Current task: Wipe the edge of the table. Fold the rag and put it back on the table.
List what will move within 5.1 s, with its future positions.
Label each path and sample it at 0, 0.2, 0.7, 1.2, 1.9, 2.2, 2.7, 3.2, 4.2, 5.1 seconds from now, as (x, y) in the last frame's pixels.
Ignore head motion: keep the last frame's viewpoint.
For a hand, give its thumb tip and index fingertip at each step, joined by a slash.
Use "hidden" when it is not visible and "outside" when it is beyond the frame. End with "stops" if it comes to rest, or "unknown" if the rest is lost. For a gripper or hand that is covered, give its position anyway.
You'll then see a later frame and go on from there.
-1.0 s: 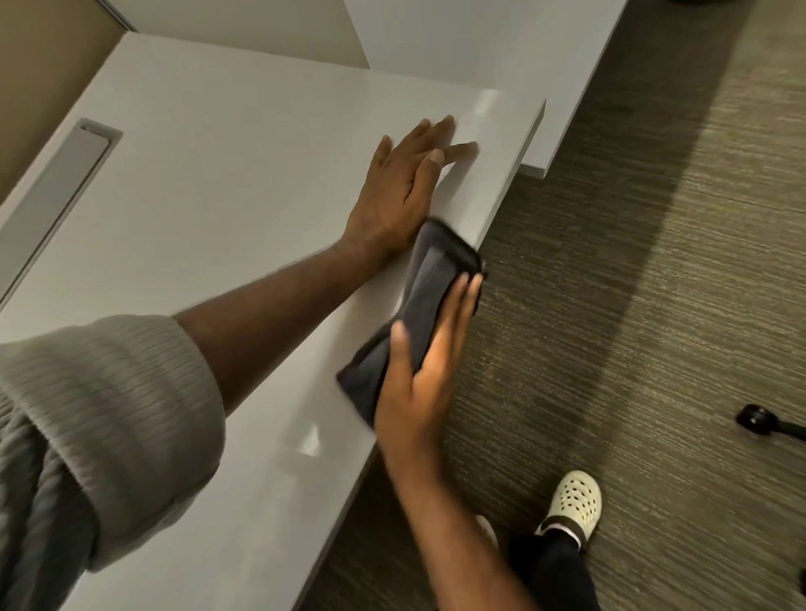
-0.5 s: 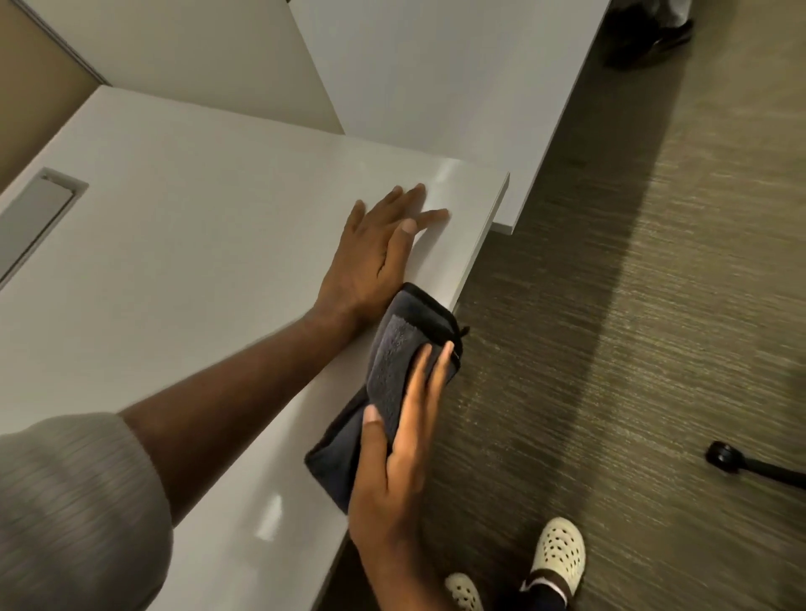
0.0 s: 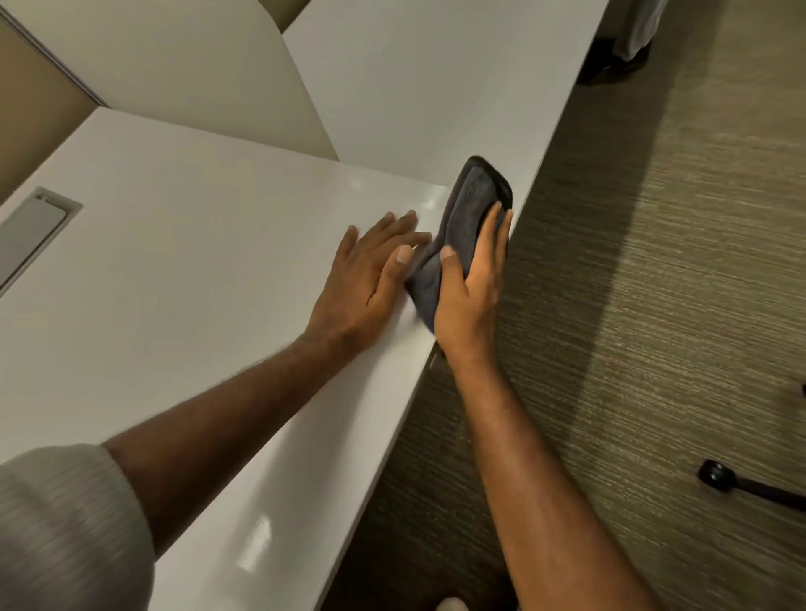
dark grey rag with green side: (461, 237) (470, 228) (440, 291) (475, 206) (456, 203) (405, 174) (311, 85) (213, 176) (266, 274) (167, 186)
left hand: (400, 243)/(423, 230) (398, 243)/(423, 230) (399, 240)/(413, 217) (408, 248)/(408, 211) (424, 251)/(407, 206) (424, 246)/(402, 201) (338, 198)/(357, 205) (110, 209)/(143, 221) (201, 324)/(196, 324) (58, 211)/(57, 192)
right hand: (446, 244)/(495, 207) (457, 225)/(508, 187) (422, 301)/(477, 256) (467, 208)/(503, 172) (438, 178)/(427, 180) (370, 158)/(365, 158) (305, 52)/(274, 30) (251, 87)/(215, 134) (298, 218)/(276, 212) (211, 114)/(200, 90)

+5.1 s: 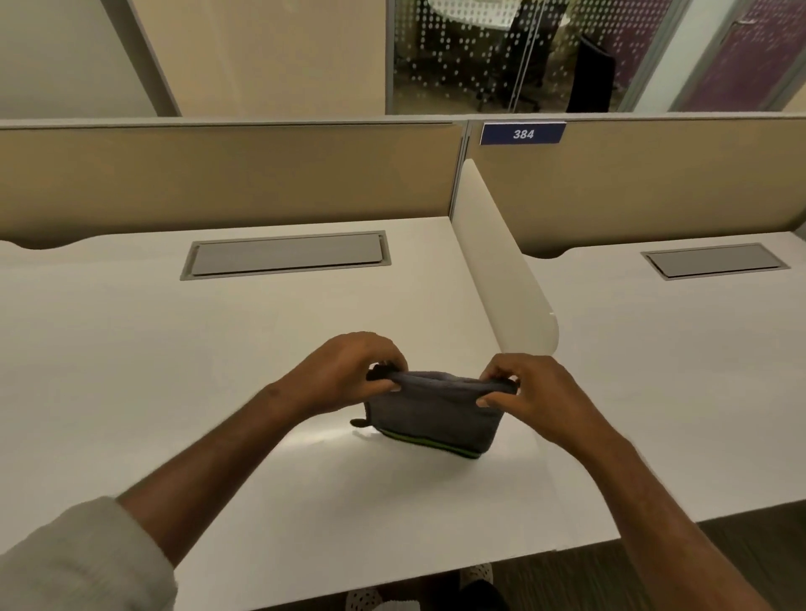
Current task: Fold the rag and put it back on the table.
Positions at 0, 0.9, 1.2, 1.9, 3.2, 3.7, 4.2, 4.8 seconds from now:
dark grey rag with green side: (435, 411) (407, 448) (407, 452) (404, 464) (393, 428) (399, 368) (414, 282) (435, 233)
left hand: (395, 382)/(402, 375) (364, 449)/(363, 440) (376, 476)/(366, 466) (383, 444)/(376, 425) (392, 424)/(381, 397) (378, 357)/(375, 346) (395, 272)/(392, 264) (421, 222)/(414, 222)
right hand: (479, 400)/(485, 388) (455, 469)/(457, 449) (447, 483)/(451, 466) (400, 445)/(390, 433) (422, 405)/(409, 410) (421, 356)/(423, 336) (431, 272)/(436, 257) (446, 225)/(450, 217)

